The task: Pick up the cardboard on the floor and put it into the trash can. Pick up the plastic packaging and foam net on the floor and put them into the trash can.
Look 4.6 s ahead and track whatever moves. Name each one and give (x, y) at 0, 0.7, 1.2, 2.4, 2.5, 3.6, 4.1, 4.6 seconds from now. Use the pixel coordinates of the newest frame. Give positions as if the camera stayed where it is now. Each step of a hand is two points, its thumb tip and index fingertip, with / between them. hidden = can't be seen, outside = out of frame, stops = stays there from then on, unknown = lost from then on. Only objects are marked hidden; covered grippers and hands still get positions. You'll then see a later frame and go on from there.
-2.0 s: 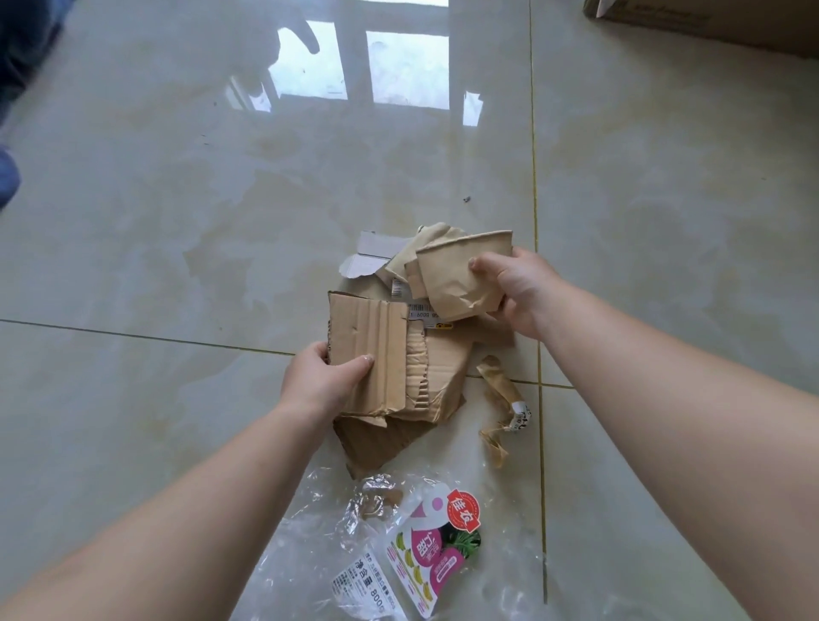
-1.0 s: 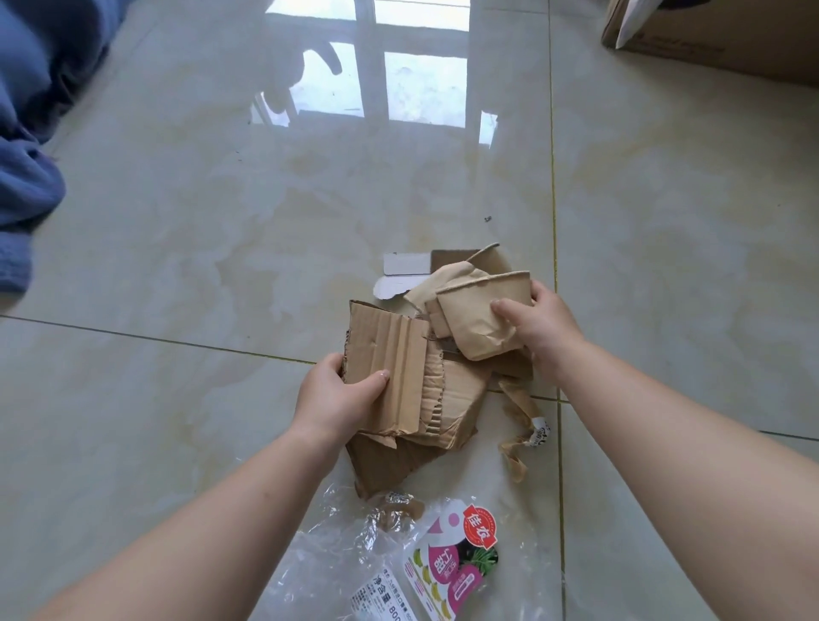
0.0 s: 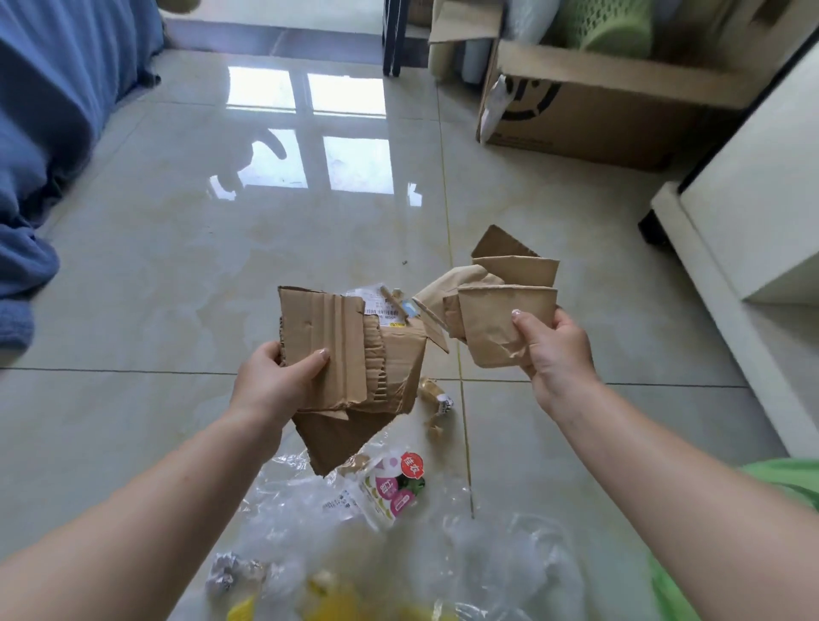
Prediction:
stack of corrugated cardboard pieces: (346, 365) outside outside outside outside outside stops
bunch of tan cardboard scraps: (499, 311) outside outside outside outside outside stops
left hand: (328, 347)/(316, 344) outside outside outside outside outside/(709, 463) (304, 363)/(289, 337) (350, 299)/(340, 278)

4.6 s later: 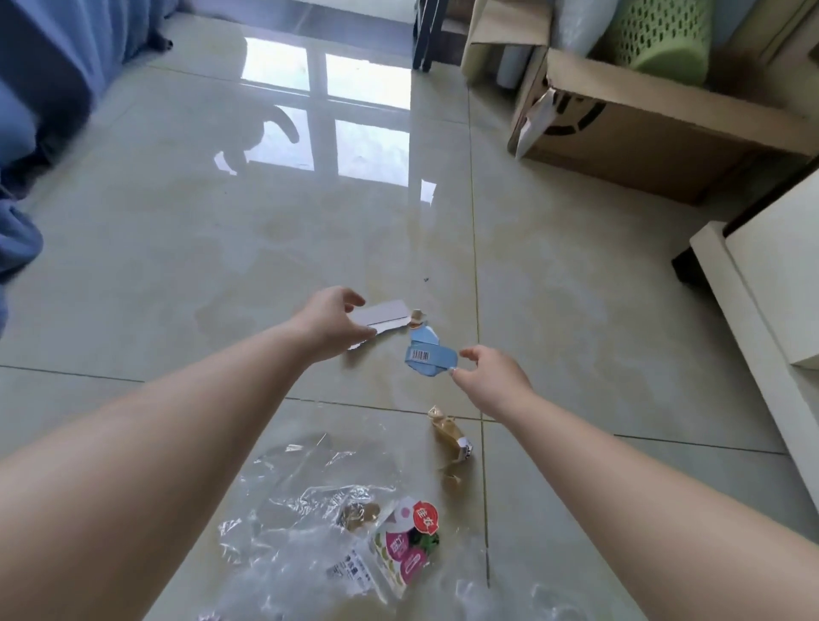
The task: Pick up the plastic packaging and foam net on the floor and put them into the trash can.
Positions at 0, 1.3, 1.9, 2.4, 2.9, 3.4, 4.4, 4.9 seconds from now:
white-grey paperboard strip: (381, 318) (363, 356) (620, 517) outside outside outside stops
blue card with barcode: (429, 352) (434, 351) (767, 592) outside outside outside stops
clear plastic bag with colorful label: (365, 525) (365, 525) (365, 525) (365, 525) (365, 525) (365, 525) (365, 525) (385, 542)
crumpled clear plastic bag: (525, 604) (525, 604) (525, 604) (525, 604) (525, 604) (525, 604) (525, 604) outside
left hand: (377, 330)/(365, 302) (355, 385)/(343, 366) (584, 561)/(631, 576) outside outside outside outside/(368, 557) outside/(362, 557)
right hand: (454, 364)/(461, 343) (434, 359)/(441, 356) (774, 619)/(804, 597) outside outside outside outside outside

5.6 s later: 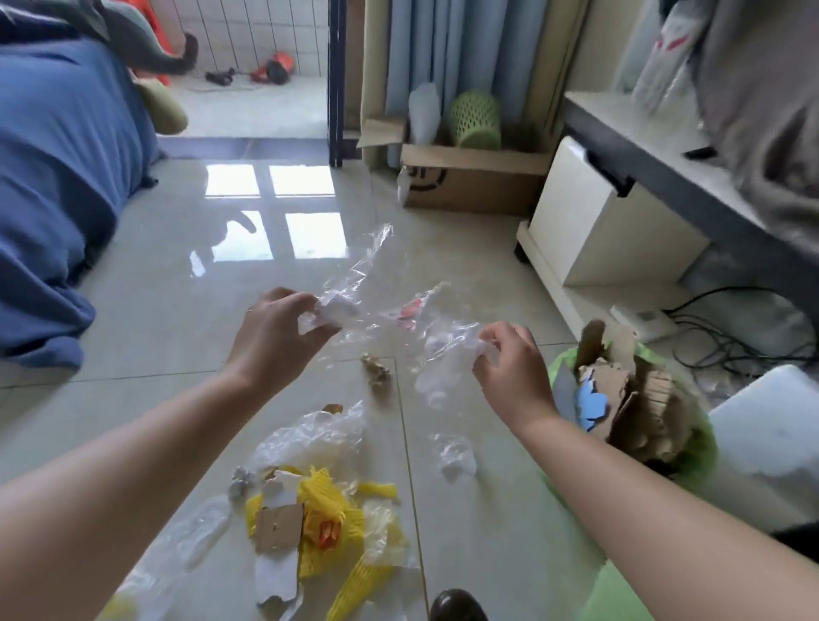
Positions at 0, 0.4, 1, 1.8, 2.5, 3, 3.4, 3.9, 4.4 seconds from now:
clear plastic bag with colorful label: (374, 292) (793, 325) outside (815, 612) (727, 613) (727, 613) (727, 613) hidden hidden
crumpled clear plastic bag: (448, 356) outside outside outside hidden hidden hidden hidden hidden
torn yellow foam net piece: (363, 576) (363, 576) (363, 576) (363, 576) (363, 576) (363, 576) (363, 576) (363, 576) (356, 558)
left hand: (336, 323)/(319, 313) (711, 402)/(657, 352) outside outside (729, 620)/(750, 574) (387, 482)/(393, 440) (293, 517)/(304, 490) (317, 530)/(334, 475) (328, 506)/(329, 489)
right hand: (471, 348)/(475, 341) outside outside outside outside/(769, 576) (536, 569)/(534, 513) (405, 568)/(405, 520) (368, 585)/(356, 507) (371, 537)/(357, 504)

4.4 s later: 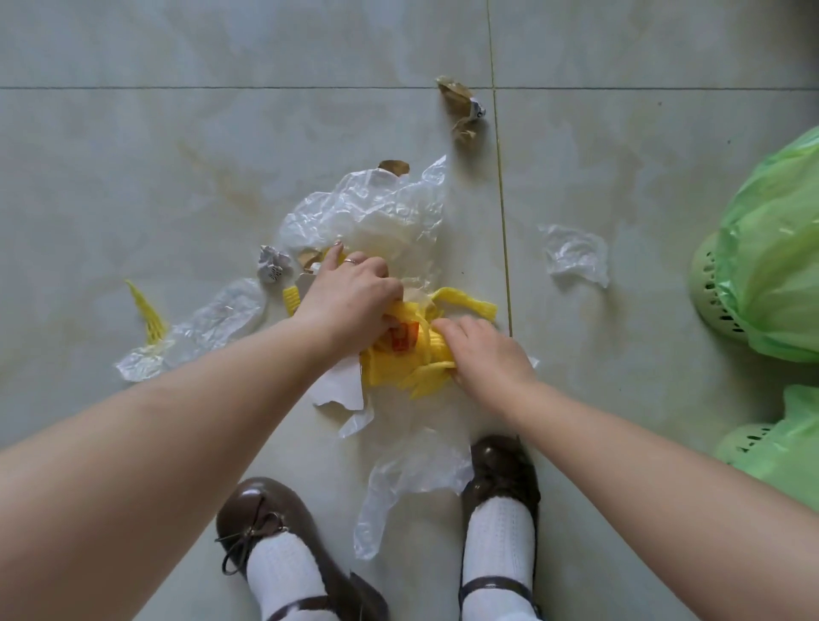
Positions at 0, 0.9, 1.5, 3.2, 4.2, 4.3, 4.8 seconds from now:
yellow foam net with red label: (402, 341) (450, 256) (451, 260) outside outside outside outside
torn yellow foam net piece: (433, 371) (476, 300) (466, 313) (476, 246) stops
left hand: (400, 315)/(398, 291) (390, 224)/(390, 203) (396, 233)/(390, 221) outside outside outside unknown
right hand: (453, 351)/(435, 310) (558, 291)/(561, 283) (548, 293)/(541, 274) outside outside outside unknown

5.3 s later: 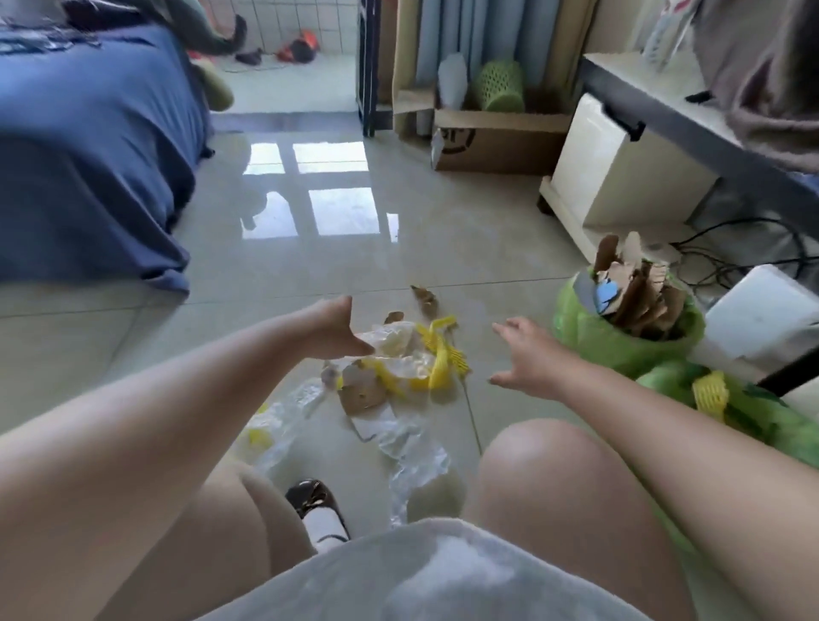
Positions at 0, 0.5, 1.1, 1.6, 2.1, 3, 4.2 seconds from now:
whitish plastic wrapper: (394, 346) (394, 346) (394, 346) (401, 354) (399, 331) (671, 212) (705, 424)
torn yellow foam net piece: (442, 350) (442, 350) (442, 350) (434, 359) (434, 362) (779, 378) (701, 467)
left hand: (373, 347)/(352, 306) (381, 352)/(374, 322) (404, 370)/(400, 330) (398, 365)/(397, 343) (389, 335)/(389, 328) (645, 240)/(646, 206) (690, 456)/(711, 422)
right hand: (483, 377)/(497, 319) (451, 374)/(457, 338) (436, 379)/(429, 339) (429, 377)/(429, 349) (438, 366)/(438, 357) (803, 396)/(816, 371) (709, 480)/(730, 427)

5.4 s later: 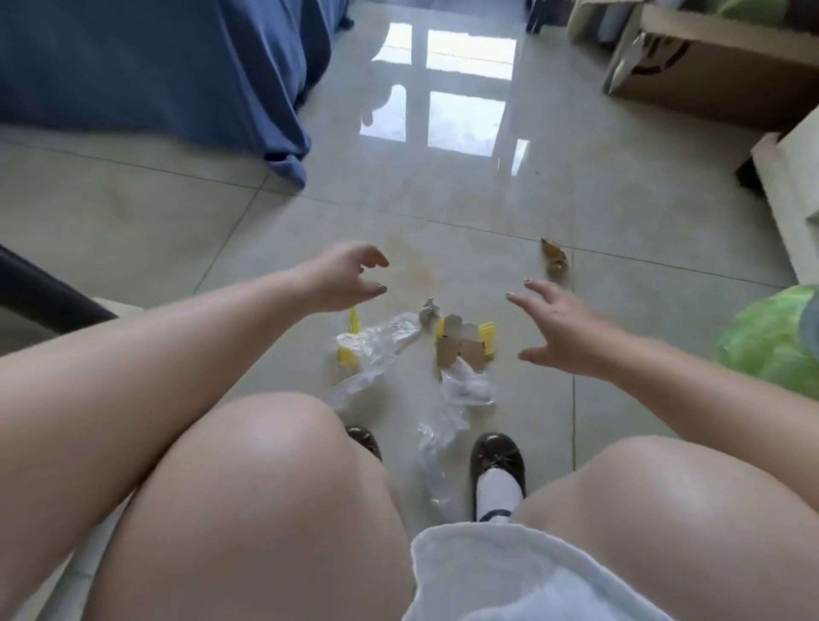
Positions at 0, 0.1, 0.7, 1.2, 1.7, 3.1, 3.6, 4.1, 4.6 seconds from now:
clear plastic scrap with yellow net strip: (374, 346) (374, 346) (374, 346) (380, 355) (375, 359) (441, 278) (808, 305) outside outside
clear plastic film strip: (442, 435) (442, 435) (442, 435) (425, 461) (419, 429) (571, 327) outside outside outside
left hand: (386, 288)/(385, 264) (374, 307)/(376, 281) (357, 386)/(399, 338) (363, 392)/(375, 363) (347, 369)/(368, 359) (441, 266)/(455, 252) outside outside outside
right hand: (519, 355)/(509, 289) (499, 371)/(483, 311) (455, 434)/(424, 388) (448, 450)/(437, 424) (439, 411)/(428, 412) (622, 336)/(590, 328) outside outside outside

